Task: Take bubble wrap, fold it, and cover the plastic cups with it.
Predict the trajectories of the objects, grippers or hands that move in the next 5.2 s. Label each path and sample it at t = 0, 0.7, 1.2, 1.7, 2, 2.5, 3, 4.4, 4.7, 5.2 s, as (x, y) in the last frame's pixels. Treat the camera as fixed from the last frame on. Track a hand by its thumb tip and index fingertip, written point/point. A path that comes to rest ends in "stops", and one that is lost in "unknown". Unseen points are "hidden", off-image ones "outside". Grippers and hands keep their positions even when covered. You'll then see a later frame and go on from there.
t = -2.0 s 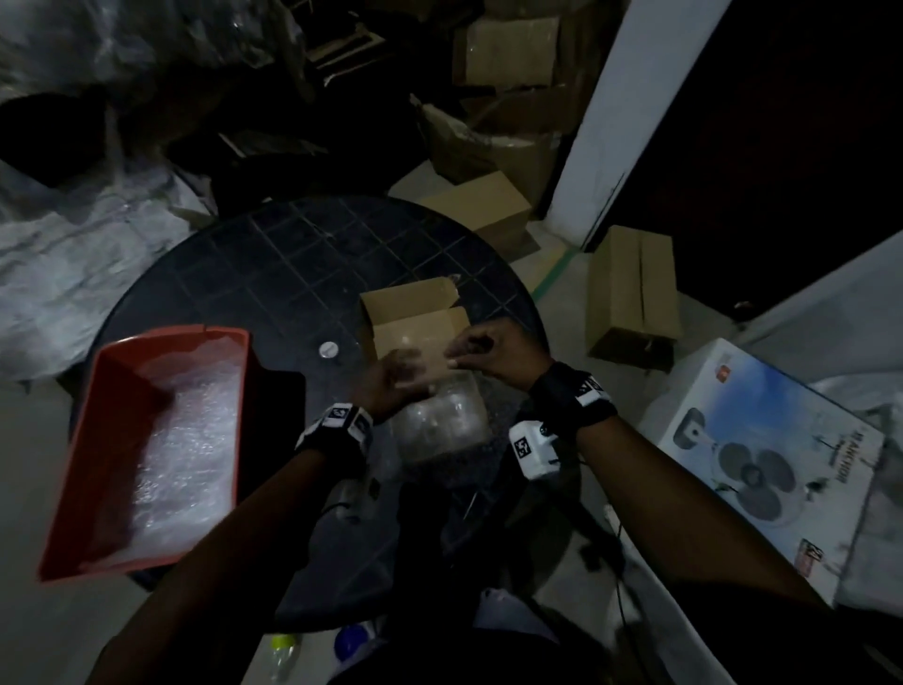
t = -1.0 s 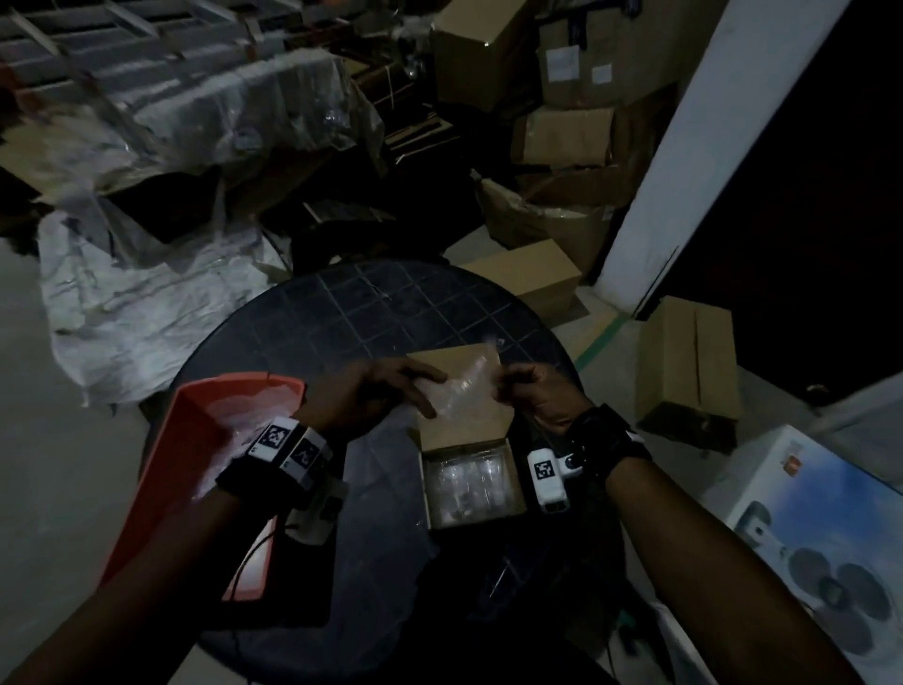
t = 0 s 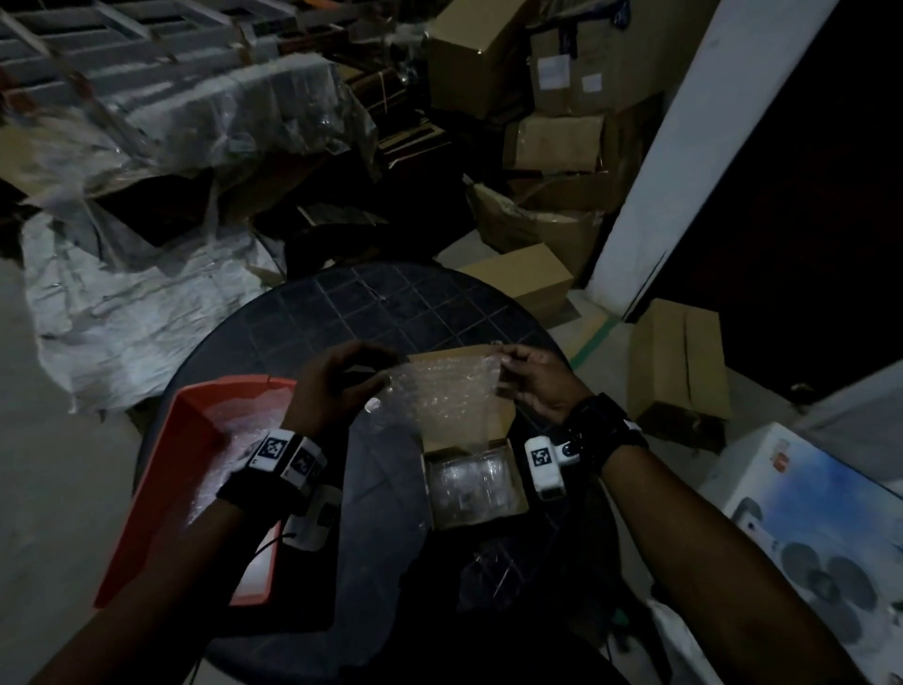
clear bubble wrap sheet: (444, 393) (468, 395) (478, 384) (459, 384) (469, 395) (473, 396) (468, 387) (486, 432) (477, 443) (478, 453)
left hand: (391, 377)/(393, 359) (424, 363)/(425, 362) (448, 374)/(446, 375) (430, 396)/(429, 384) (410, 412)/(429, 392) (431, 387)/(428, 381) (428, 407)/(430, 399) (440, 454)/(448, 441) (429, 496)/(447, 463) (447, 490)/(458, 448)
right hand: (501, 358)/(490, 355) (506, 386)/(500, 364) (518, 365)/(506, 361) (503, 388)/(499, 365) (527, 388)/(514, 379) (520, 390)/(521, 378) (521, 377)/(510, 369) (526, 438)/(517, 428) (523, 468)/(512, 459) (516, 474)/(510, 457)

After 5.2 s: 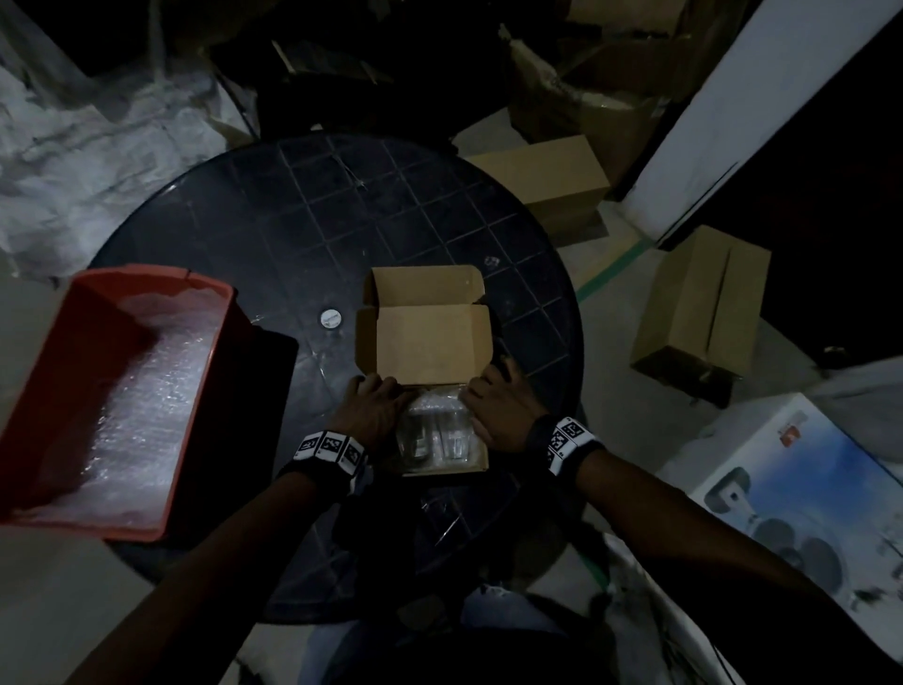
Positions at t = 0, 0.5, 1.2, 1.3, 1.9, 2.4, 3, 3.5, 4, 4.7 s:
clear bubble wrap sheet: (437, 397) (428, 397) (424, 396) (428, 396) (423, 396) (434, 395) (396, 401) (430, 402) stops
clear bubble wrap sheet: hidden hidden hidden hidden hidden hidden hidden hidden (139, 448) outside
left hand: (396, 433)/(417, 386) (376, 419)/(382, 394) (371, 406)/(364, 387) (375, 410)/(367, 382) (388, 434)/(385, 414) (407, 465)/(397, 409) (347, 421)/(349, 384) (143, 473)/(113, 419) (119, 435)/(112, 430) outside/(8, 489)
right hand: (479, 426)/(478, 405) (489, 408)/(467, 381) (485, 413)/(456, 384) (483, 415)/(463, 384) (481, 422)/(463, 384) (485, 405)/(470, 399) (408, 389)/(408, 373) (126, 449)/(128, 426) (154, 432)/(159, 405) (114, 442)/(63, 387)

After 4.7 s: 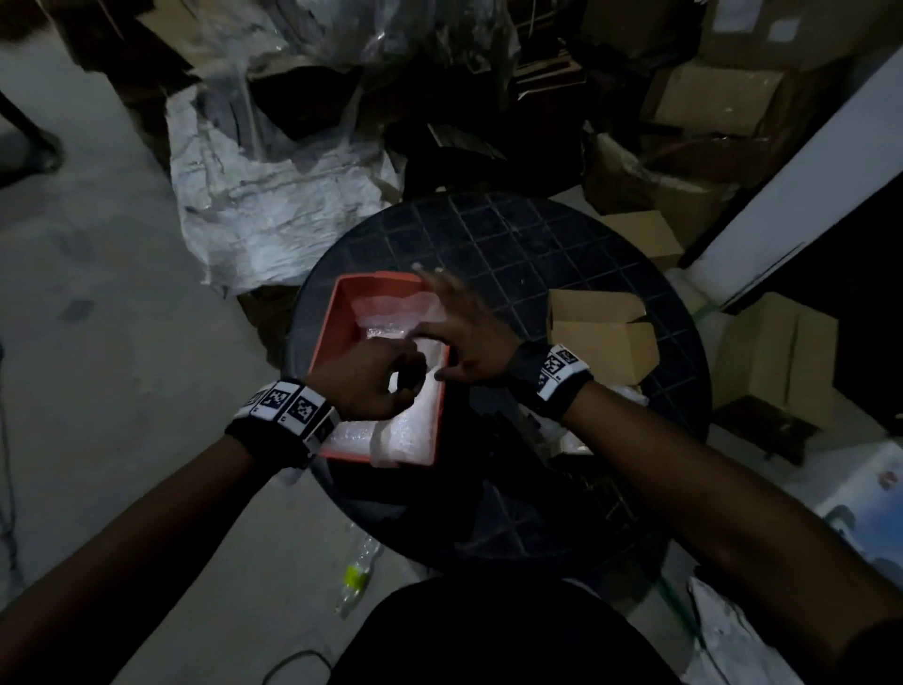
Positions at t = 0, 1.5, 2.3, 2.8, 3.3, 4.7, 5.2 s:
clear bubble wrap sheet: (409, 395) (623, 332) (635, 343) (634, 337) (614, 405) (589, 445) (592, 443)
left hand: (408, 391)/(411, 390) (636, 343)/(646, 343) (630, 343)/(630, 321) (627, 350)/(623, 320) (601, 405)/(601, 399) (563, 471)/(564, 460) (583, 449)/(567, 442)
right hand: (435, 380)/(410, 337) (663, 363)/(660, 336) (699, 333)/(716, 325) (689, 366)/(684, 337) (671, 413)/(673, 407) (639, 470)/(637, 455) (633, 447)/(631, 424)

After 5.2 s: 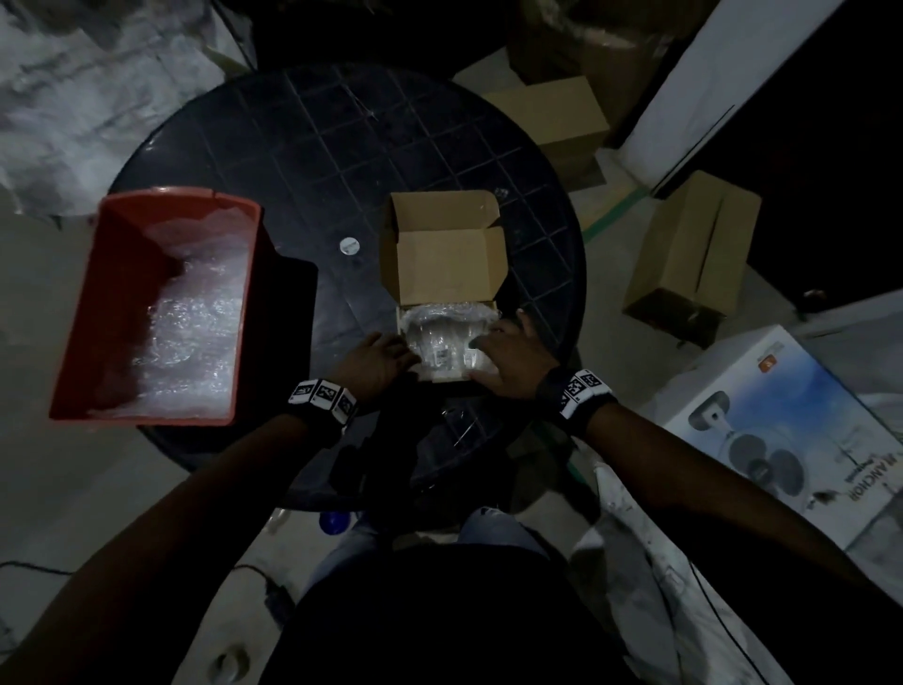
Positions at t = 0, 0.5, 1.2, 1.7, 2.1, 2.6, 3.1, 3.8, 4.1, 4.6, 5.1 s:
clear bubble wrap sheet: hidden (187, 323) (202, 333) (140, 316) (139, 291) (289, 274) (387, 270) (406, 257) (419, 236) (349, 228) (399, 263)
left hand: (412, 380)/(405, 371) (206, 359)/(194, 325) (191, 349)/(188, 342) (144, 322)/(125, 320) (80, 296)/(84, 302) (199, 311)/(208, 300) (301, 296)/(305, 261) (359, 209)/(361, 228) (413, 198)/(408, 228) (285, 149)/(301, 176) (314, 218)/(319, 245)
right hand: (465, 372)/(474, 346) (229, 344)/(231, 315) (211, 354)/(210, 322) (191, 311)/(177, 237) (166, 325)/(173, 296) (332, 290)/(334, 236) (468, 244)/(479, 212) (523, 239)/(517, 240) (415, 282)/(415, 244) (454, 273)/(450, 277) (503, 238)/(509, 273)

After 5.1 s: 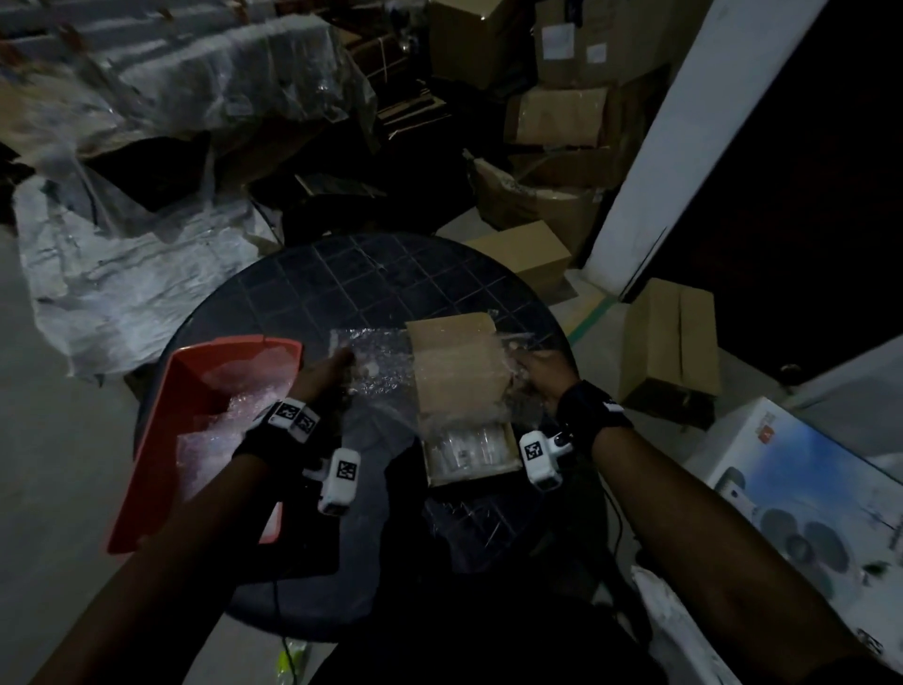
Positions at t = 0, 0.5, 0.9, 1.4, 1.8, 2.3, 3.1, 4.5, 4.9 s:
clear bubble wrap sheet: (423, 374) (438, 369) (446, 362) (426, 345) (428, 334) (435, 368) (463, 363) (383, 362) (412, 338)
left hand: (355, 347)/(359, 368) (352, 353)/(366, 362) (397, 328)/(425, 343) (404, 334)/(424, 337) (372, 326)/(395, 320) (343, 347)/(351, 330) (414, 334)/(409, 343) (397, 340)/(403, 331) (361, 328)/(346, 307)
right hand: (504, 346)/(513, 373) (521, 350)/(518, 362) (477, 350)/(480, 333) (424, 389)/(436, 340) (496, 314)/(478, 324) (471, 337)/(469, 329) (521, 340)/(518, 322) (418, 362)/(419, 337) (469, 333)/(469, 329)

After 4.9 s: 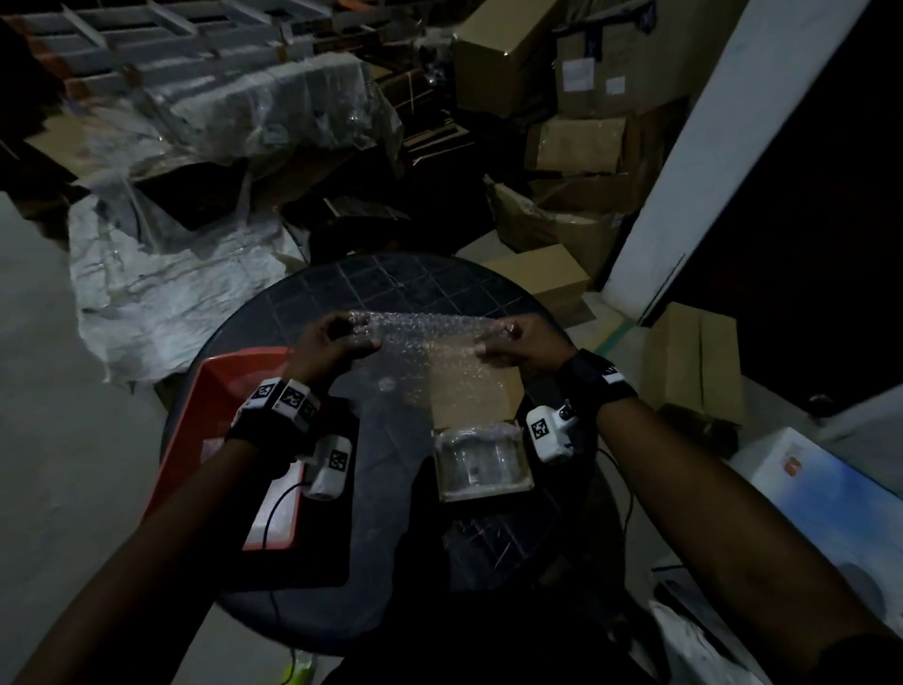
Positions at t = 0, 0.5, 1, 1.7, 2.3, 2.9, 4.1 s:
clear bubble wrap sheet: (427, 353) (438, 347) (448, 339) (460, 346) (476, 363) (500, 366) (477, 378)
left hand: (380, 342)/(366, 322) (375, 335)/(376, 315) (394, 342)/(391, 323) (366, 347)/(385, 344) (422, 380)/(416, 329) (475, 390)/(469, 382) (460, 394)/(463, 407)
right hand: (483, 350)/(483, 347) (490, 350)/(487, 344) (503, 343)/(504, 328) (533, 329)/(525, 327) (518, 368)/(517, 340) (523, 354)/(516, 331) (500, 369)/(507, 359)

